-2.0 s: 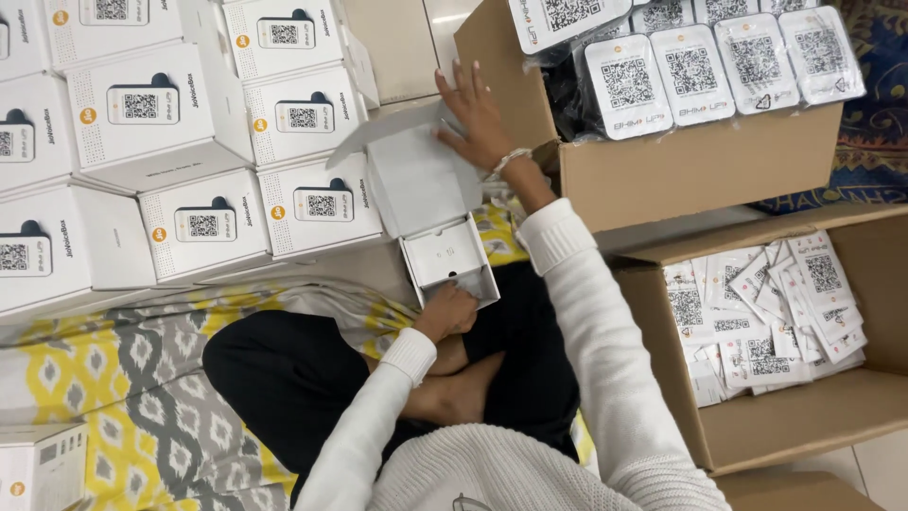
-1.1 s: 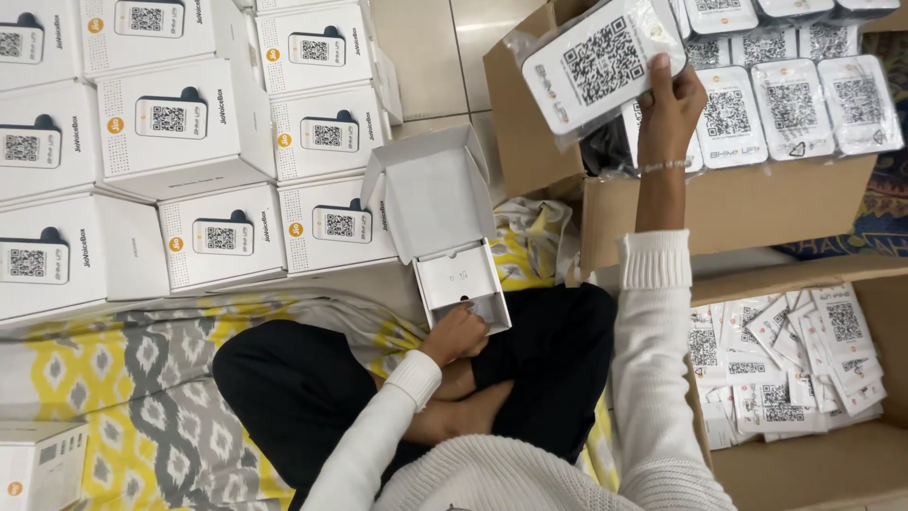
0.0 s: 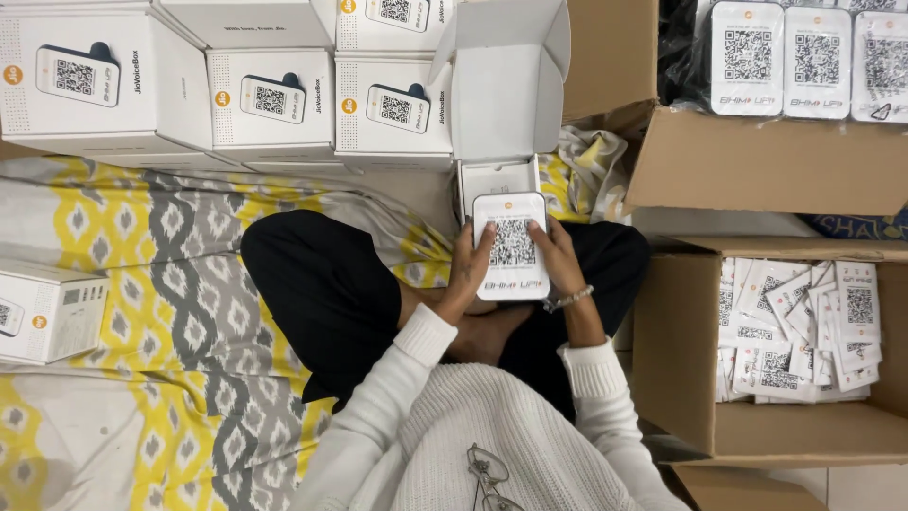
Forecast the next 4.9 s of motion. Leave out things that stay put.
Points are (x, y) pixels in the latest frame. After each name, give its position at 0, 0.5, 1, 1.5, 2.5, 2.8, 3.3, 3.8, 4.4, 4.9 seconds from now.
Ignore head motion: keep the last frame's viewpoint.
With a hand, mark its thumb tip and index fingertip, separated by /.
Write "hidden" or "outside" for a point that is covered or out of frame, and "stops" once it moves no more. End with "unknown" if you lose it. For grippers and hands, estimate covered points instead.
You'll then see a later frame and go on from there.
plastic-wrapped QR speaker device: (511, 247) (505, 204) (499, 199) (499, 194) (485, 176) (485, 176) (485, 176) (485, 176) (485, 176) hidden
QR code card packet: (858, 307) (858, 307) (858, 307) (858, 307) (858, 307) (858, 307) (871, 284) (822, 289) (535, 203) (515, 172)
left hand: (491, 227)/(495, 220) (487, 183)/(485, 188) (493, 205)/(494, 193) (497, 192)/(497, 168) (719, 353)/(734, 331) (713, 356)/(722, 332) (708, 358)/(717, 335) (722, 364)/(723, 339) (520, 218)/(522, 214) (512, 185)/(483, 150)
right hand: (531, 223)/(524, 215) (521, 180)/(523, 186) (523, 174)/(532, 172) (518, 184)/(518, 174) (816, 332)/(835, 329) (841, 307)/(875, 303) (848, 291)/(858, 301) (837, 289)/(850, 296) (576, 211)/(566, 204) (512, 204)/(529, 173)

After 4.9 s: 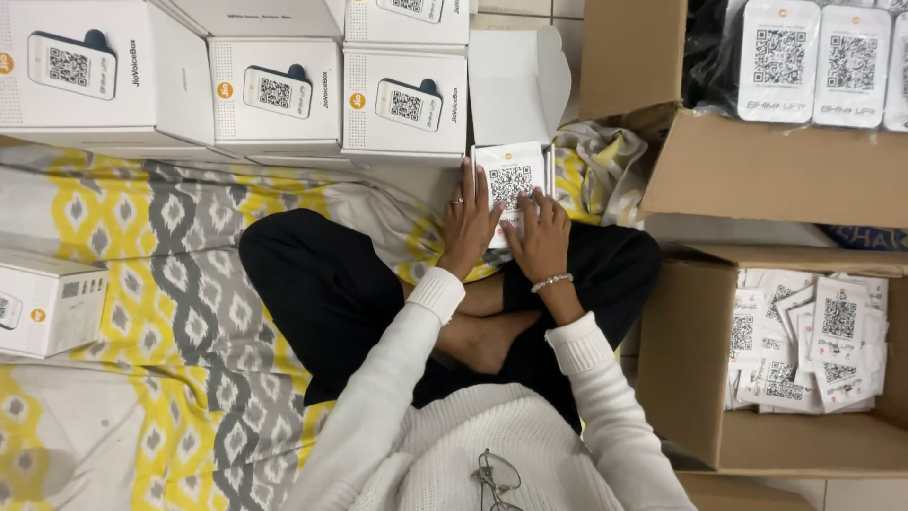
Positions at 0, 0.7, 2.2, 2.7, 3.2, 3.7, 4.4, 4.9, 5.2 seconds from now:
white JioVoiceBox box: (511, 173) (517, 175) (523, 169) (526, 172) (515, 187) (516, 191) (529, 181) stops
left hand: (505, 202)/(477, 166) (519, 180)/(498, 142) (491, 200)/(488, 194) (503, 216)/(466, 193) (480, 248)/(461, 220) (488, 199)/(472, 180) (492, 174)/(497, 160) (484, 198)/(477, 170) (480, 186)/(473, 164)
right hand: (505, 222)/(523, 192) (562, 117)/(566, 132) (541, 187)/(544, 181) (599, 156)/(604, 136) (520, 198)/(527, 190) (515, 205)/(565, 177) (588, 175)/(570, 199) (567, 201)/(567, 211) (568, 192)/(568, 202)

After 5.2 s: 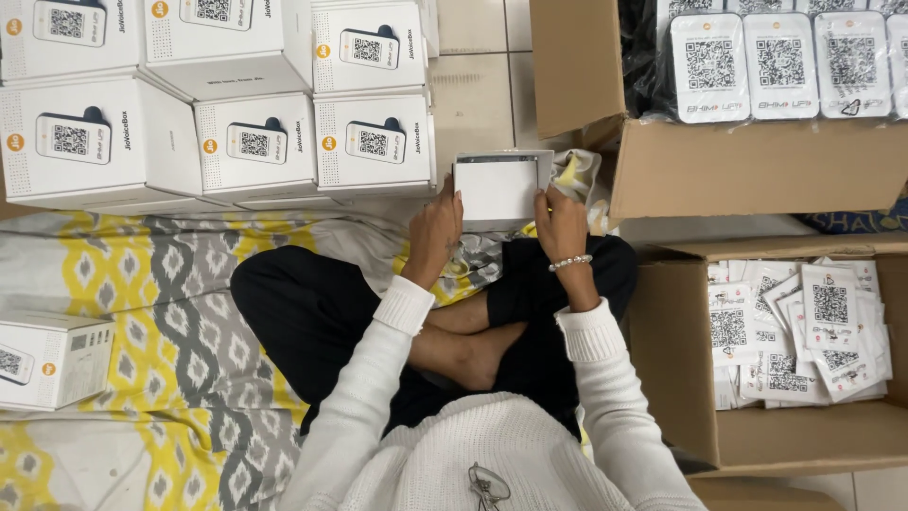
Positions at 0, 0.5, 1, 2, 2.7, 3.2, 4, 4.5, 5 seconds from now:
white JioVoiceBox box: (501, 189) (499, 189) (496, 213) (423, 208) (230, 136) stops
white JioVoiceBox box: (45, 361) (45, 361) (45, 361) (45, 361) (45, 361) (41, 366) (209, 371) (186, 388) (484, 213)
left hand: (458, 194)/(449, 175) (483, 237)/(443, 150) (481, 257)/(463, 224) (425, 269)/(366, 233) (242, 255)/(198, 236) (26, 350)/outside (171, 389)/(171, 363) (170, 438)/(157, 407) (469, 273)/(469, 242)
right hand: (539, 190)/(543, 201) (552, 166)/(547, 139) (515, 224)/(540, 176) (463, 224)/(518, 167) (312, 164)/(319, 116) (278, 405)/(237, 380) (230, 415)/(241, 356) (227, 403)/(197, 336) (579, 213)/(587, 170)

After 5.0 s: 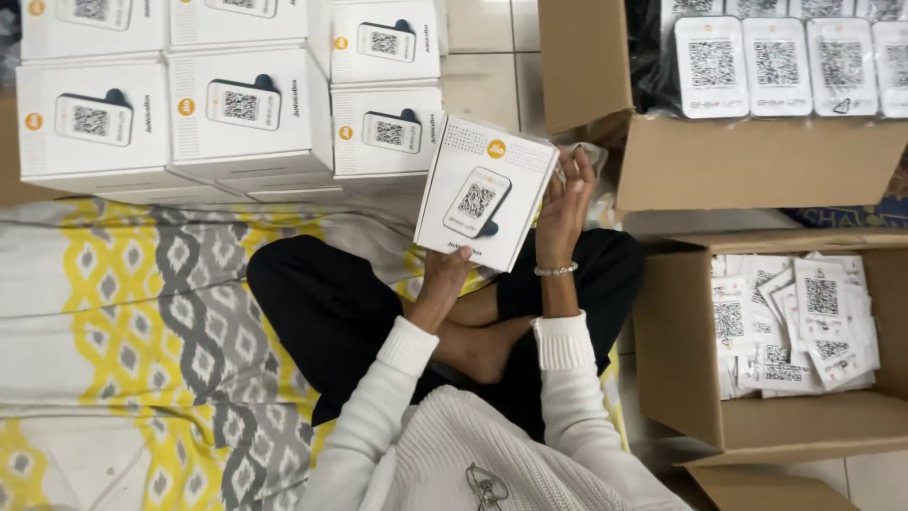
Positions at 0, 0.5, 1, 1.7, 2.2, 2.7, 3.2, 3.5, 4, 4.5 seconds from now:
white JioVoiceBox box: (484, 194) (498, 195) (501, 196) (489, 193) (497, 193) (494, 198) (484, 213) (482, 212) (473, 217) (473, 213)
plastic-wrapped QR speaker device: (712, 67) (712, 67) (712, 67) (712, 67) (712, 67) (712, 67) (712, 67) (712, 67) (690, 68) (707, 35)
left hand: (469, 249)/(469, 222) (489, 242)/(475, 221) (491, 239)/(470, 222) (491, 233)/(484, 236) (487, 282)/(500, 253) (488, 266)/(488, 250) (501, 272)/(488, 239) stops
right hand: (577, 186)/(582, 150) (565, 230)/(568, 223) (522, 225)/(526, 210) (494, 261)/(494, 217) (521, 246)/(511, 228) (551, 125)/(544, 111) (479, 164)/(480, 144) (535, 118)/(536, 101) (649, 99)/(733, 51) (683, 66)/(692, 28)

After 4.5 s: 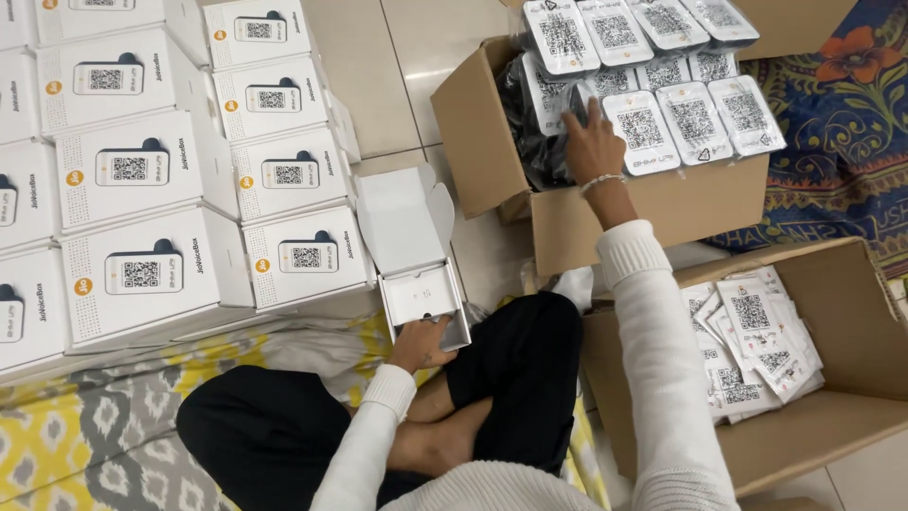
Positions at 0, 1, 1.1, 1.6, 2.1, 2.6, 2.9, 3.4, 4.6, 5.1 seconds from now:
white JioVoiceBox box: (423, 298) (422, 276) (422, 276) (422, 276) (422, 276) (422, 276) (422, 276) (422, 276) (431, 241) (438, 269)
plastic-wrapped QR speaker device: (587, 114) (450, 308) (444, 325) (451, 342) (459, 347) (440, 317) (431, 296) (427, 292) (431, 262) hidden
left hand: (453, 355)/(445, 321) (447, 318)/(430, 297) (430, 324)/(411, 309) (443, 340)/(431, 302) (433, 346)/(439, 346) (415, 306)/(414, 295) (410, 286)/(402, 283) (412, 284)/(391, 269) (410, 255)/(390, 222) (421, 308)/(416, 288)
right hand: (575, 139)/(573, 108) (441, 352)/(460, 357) (433, 373)/(447, 366) (464, 356)/(473, 296) (475, 381)/(458, 344) (450, 290)/(462, 296) (431, 269)/(451, 282) (434, 267)/(451, 246) (469, 228)/(483, 228) (469, 278)/(479, 279)

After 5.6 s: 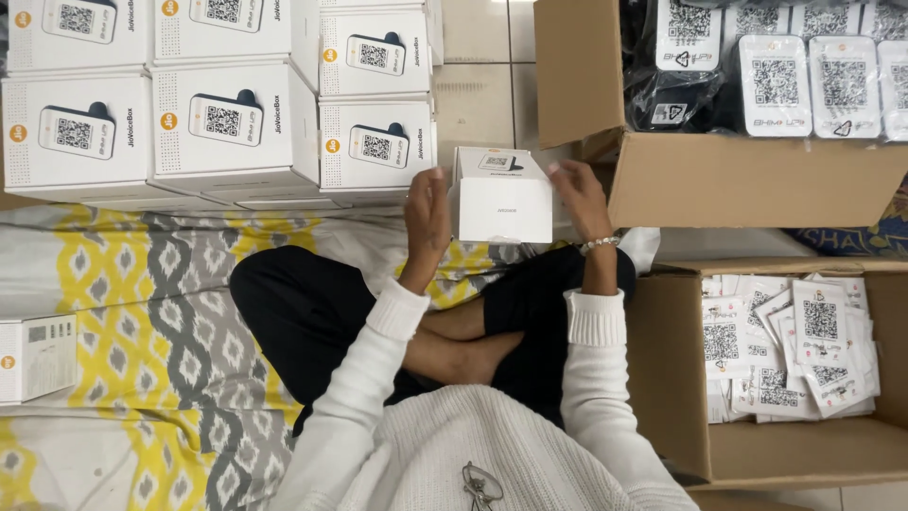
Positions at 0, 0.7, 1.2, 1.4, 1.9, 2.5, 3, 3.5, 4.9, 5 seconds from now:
white JioVoiceBox box: (502, 196) (485, 212) (496, 187) (499, 178) (497, 187) (490, 224) (530, 258) (540, 28) hidden hidden
left hand: (440, 176)/(446, 178) (461, 222)/(457, 220) (471, 139)/(446, 169) (473, 123)/(451, 151) (478, 135)/(461, 161) (455, 227)/(445, 210) (513, 296)/(502, 265) (423, 173)/(403, 132) (296, 281)/(289, 254) (232, 317)/(221, 299)
right hand: (573, 159)/(563, 167) (502, 233)/(519, 219) (539, 153)/(537, 179) (528, 177)/(544, 170) (530, 182)/(541, 164) (515, 249)/(541, 207) (530, 306)/(565, 284) (572, 79)/(557, 70) (265, 344)/(259, 332) (239, 381)/(219, 369)

